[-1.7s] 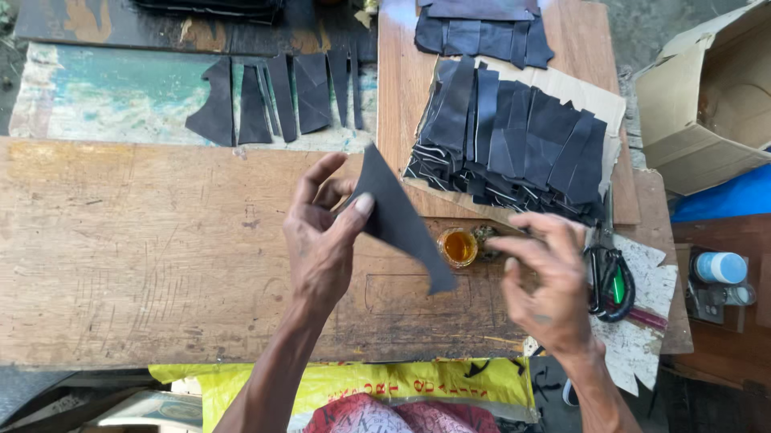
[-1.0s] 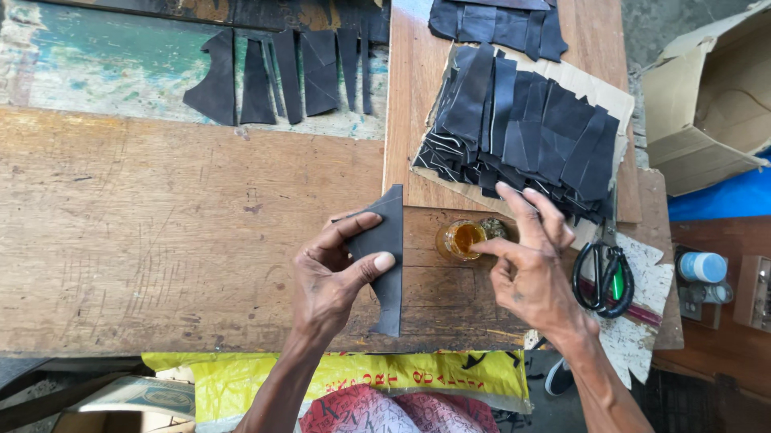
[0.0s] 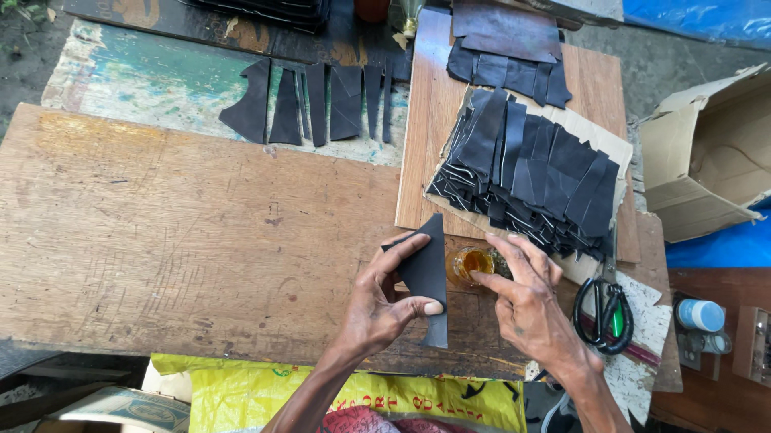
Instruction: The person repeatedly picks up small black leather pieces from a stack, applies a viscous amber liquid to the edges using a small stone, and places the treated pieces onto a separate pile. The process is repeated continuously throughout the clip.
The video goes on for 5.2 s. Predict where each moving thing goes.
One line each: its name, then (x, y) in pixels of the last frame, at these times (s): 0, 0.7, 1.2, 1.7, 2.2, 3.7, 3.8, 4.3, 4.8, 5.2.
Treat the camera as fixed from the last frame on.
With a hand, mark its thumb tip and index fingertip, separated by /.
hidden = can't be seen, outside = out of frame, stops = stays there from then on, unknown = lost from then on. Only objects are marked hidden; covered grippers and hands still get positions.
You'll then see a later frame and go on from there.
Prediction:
triangular black leather piece: (425, 267) (444, 278) (453, 285) (450, 280) (459, 289) (434, 260) (435, 261) (454, 261) (448, 253) (446, 246)
left hand: (443, 311)/(426, 238) (451, 322)/(442, 242) (461, 331)/(454, 250) (461, 326)/(452, 243) (459, 335)/(459, 256) (448, 302)/(436, 238) (447, 306)/(436, 240) (467, 317)/(454, 234) (463, 310)/(446, 228) (463, 309)/(443, 219)
right hand: (506, 299)/(474, 277) (500, 282)/(499, 255) (486, 285)/(485, 233) (487, 291)/(484, 243) (494, 281)/(492, 228) (506, 290)/(479, 274) (505, 288)/(479, 273) (483, 302)/(485, 251) (483, 319)/(474, 271) (480, 326)/(474, 283)

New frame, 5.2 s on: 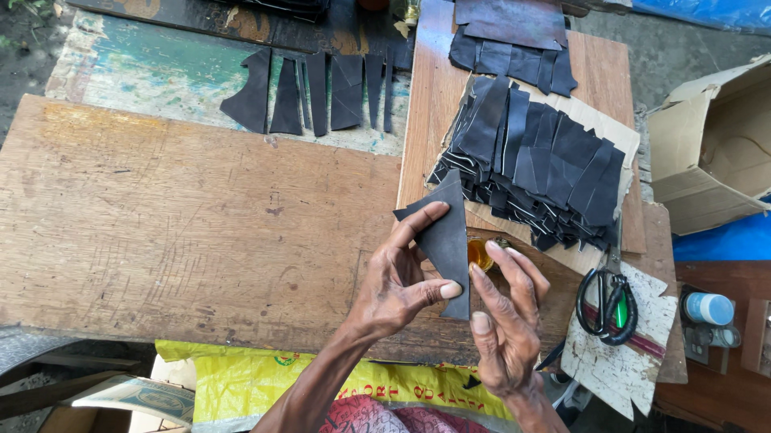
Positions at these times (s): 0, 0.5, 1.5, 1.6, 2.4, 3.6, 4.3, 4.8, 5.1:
triangular black leather piece: (445, 235) (443, 231) (437, 225) (436, 227) (408, 198) (427, 97) (435, 67) stops
left hand: (461, 297)/(441, 208) (459, 283)/(440, 205) (456, 282)/(433, 198) (455, 283)/(434, 199) (424, 255)/(390, 175) (397, 214)/(395, 198) (365, 218)/(371, 207) (486, 138)/(494, 102) (492, 116)/(522, 72)
right hand: (478, 314)/(473, 272) (474, 320)/(472, 286) (473, 336)/(471, 296) (484, 348)/(471, 309) (492, 283)/(517, 215) (425, 73)/(426, 30) outside (586, 177)/(622, 136) (542, 138)/(573, 80)

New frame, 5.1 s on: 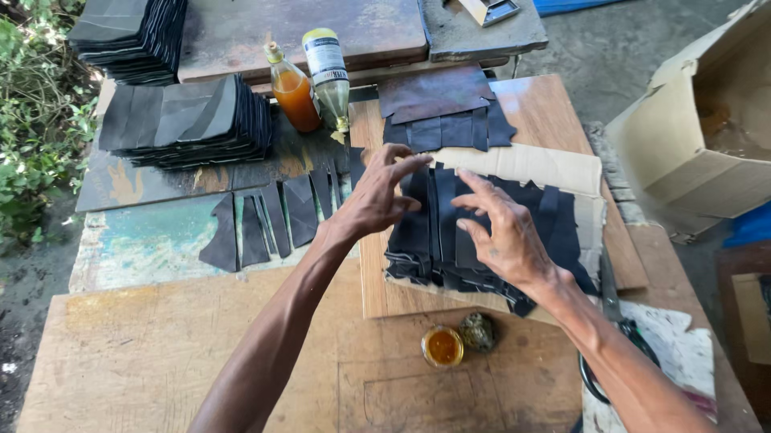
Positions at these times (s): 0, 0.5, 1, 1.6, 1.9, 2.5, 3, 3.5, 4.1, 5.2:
left hand: (416, 206)/(428, 158) (410, 213)/(424, 153) (397, 220)/(420, 185) (398, 194)/(406, 144) (403, 190)/(423, 151) (410, 202)/(423, 168) (408, 201)/(420, 166) (406, 199)/(424, 164) (408, 195)/(412, 178) (409, 218)/(415, 197)
right hand: (462, 223)/(464, 166) (441, 232)/(443, 170) (439, 234)/(446, 167) (438, 230)/(445, 165) (440, 225)/(443, 167) (440, 226)/(442, 152) (440, 169)/(433, 119) (446, 167)/(424, 127) (443, 235)/(447, 172) (441, 239)/(435, 177)

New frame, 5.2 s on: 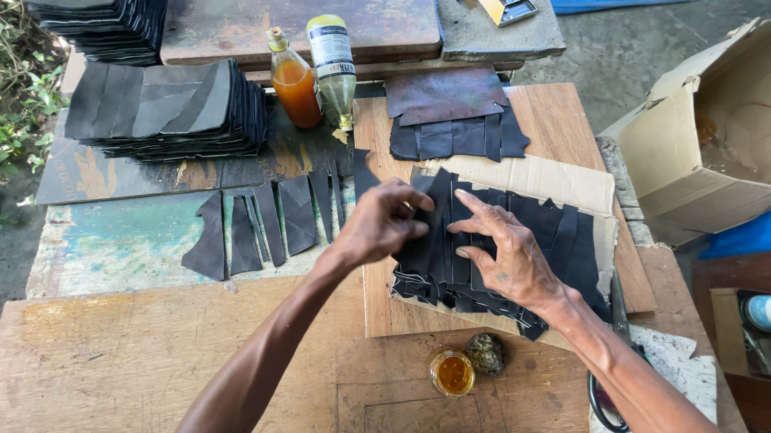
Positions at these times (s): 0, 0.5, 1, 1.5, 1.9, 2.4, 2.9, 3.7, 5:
tapered black leather strip: (423, 226) (421, 225) (429, 230) (435, 230) (436, 229) (436, 230) (444, 237) (435, 198) (435, 198)
reddish-brown notched rectangular template: (446, 95) (446, 95) (446, 95) (446, 95) (446, 95) (446, 95) (446, 95) (448, 85) (538, 203)
left hand: (426, 231)/(432, 208) (422, 230)/(425, 187) (433, 227)/(439, 198) (439, 230)/(440, 197) (440, 232)/(444, 198) (442, 232)/(442, 198) (436, 240)/(437, 208) (390, 103)/(379, 87) (447, 161)/(452, 155)
right hand: (459, 254)/(460, 189) (460, 255)/(468, 185) (458, 255)/(476, 181) (458, 257)/(476, 181) (458, 259)/(478, 177) (458, 256)/(472, 180) (454, 257)/(463, 187) (535, 132)/(539, 84) (638, 164)/(676, 109)

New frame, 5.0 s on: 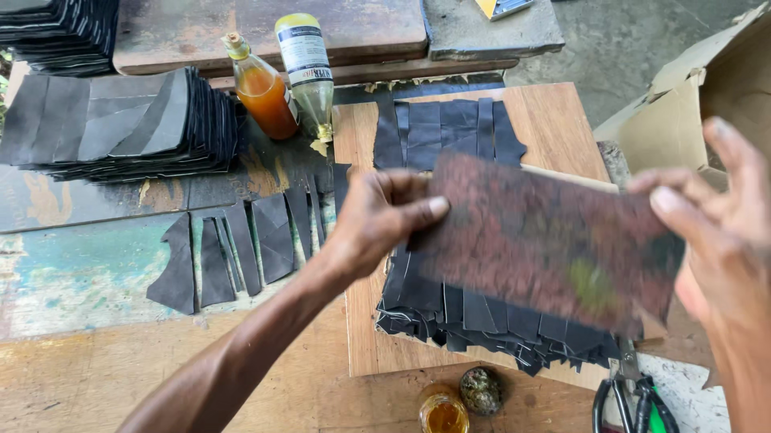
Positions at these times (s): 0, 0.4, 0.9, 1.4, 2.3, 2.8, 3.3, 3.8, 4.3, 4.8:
reddish-brown notched rectangular template: (545, 243) (528, 287) (511, 279) (492, 284) (493, 273) (496, 275) (487, 272) (486, 271) (501, 272) (497, 265)
left hand: (442, 203)/(447, 192) (430, 250)/(428, 252) (427, 244)/(416, 250) (419, 244)/(407, 242) (418, 244)/(403, 246) (417, 246)/(402, 244) (416, 245)/(399, 244) (415, 243)/(400, 243) (429, 242)/(413, 246) (429, 237)/(414, 237)
right hand: (662, 206)/(704, 138) (635, 313)/(674, 247) (615, 299)/(659, 242) (591, 319)/(625, 264) (606, 300)/(632, 237) (628, 301)/(636, 235) (586, 244)/(590, 192) (611, 248)/(627, 196) (613, 252)/(629, 200) (529, 306)/(563, 230)

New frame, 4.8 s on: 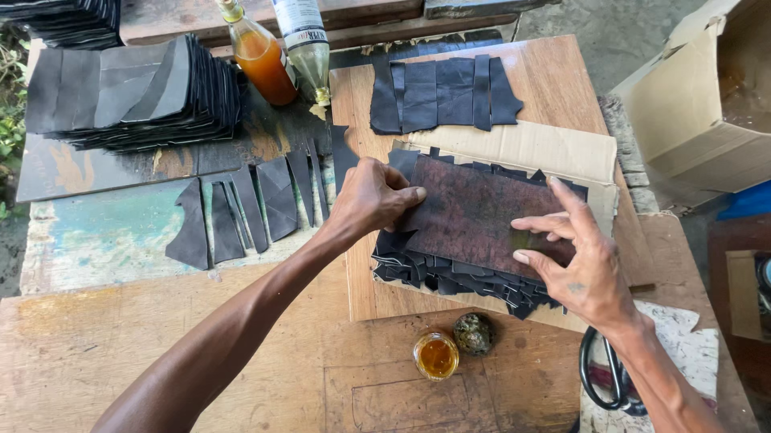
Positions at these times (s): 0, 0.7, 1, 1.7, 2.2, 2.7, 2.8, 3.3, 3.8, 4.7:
tapered black leather strip: (404, 162) (404, 162) (404, 162) (419, 198) (426, 206) (425, 207) (422, 203) (420, 206) (416, 211) (344, 391)
reddish-brown notched rectangular template: (488, 219) (486, 134) (432, 16) (414, 63) stops
left hand: (420, 192)/(407, 194) (394, 83)/(390, 97) (332, 55)/(337, 38) (421, 213)/(426, 182) (430, 220)/(433, 182) (430, 221)/(435, 185) (428, 215)/(432, 183) (421, 215)/(427, 141) (416, 211)/(441, 135) (352, 408)/(327, 348)
right hand: (517, 256)/(550, 178) outside (660, 214)/(688, 182) (593, 233)/(619, 192) (570, 231)/(627, 183) (572, 233)/(627, 185) (587, 232)/(649, 182) (457, 249)/(487, 183) (451, 255)/(483, 187) (491, 354)/(452, 341)

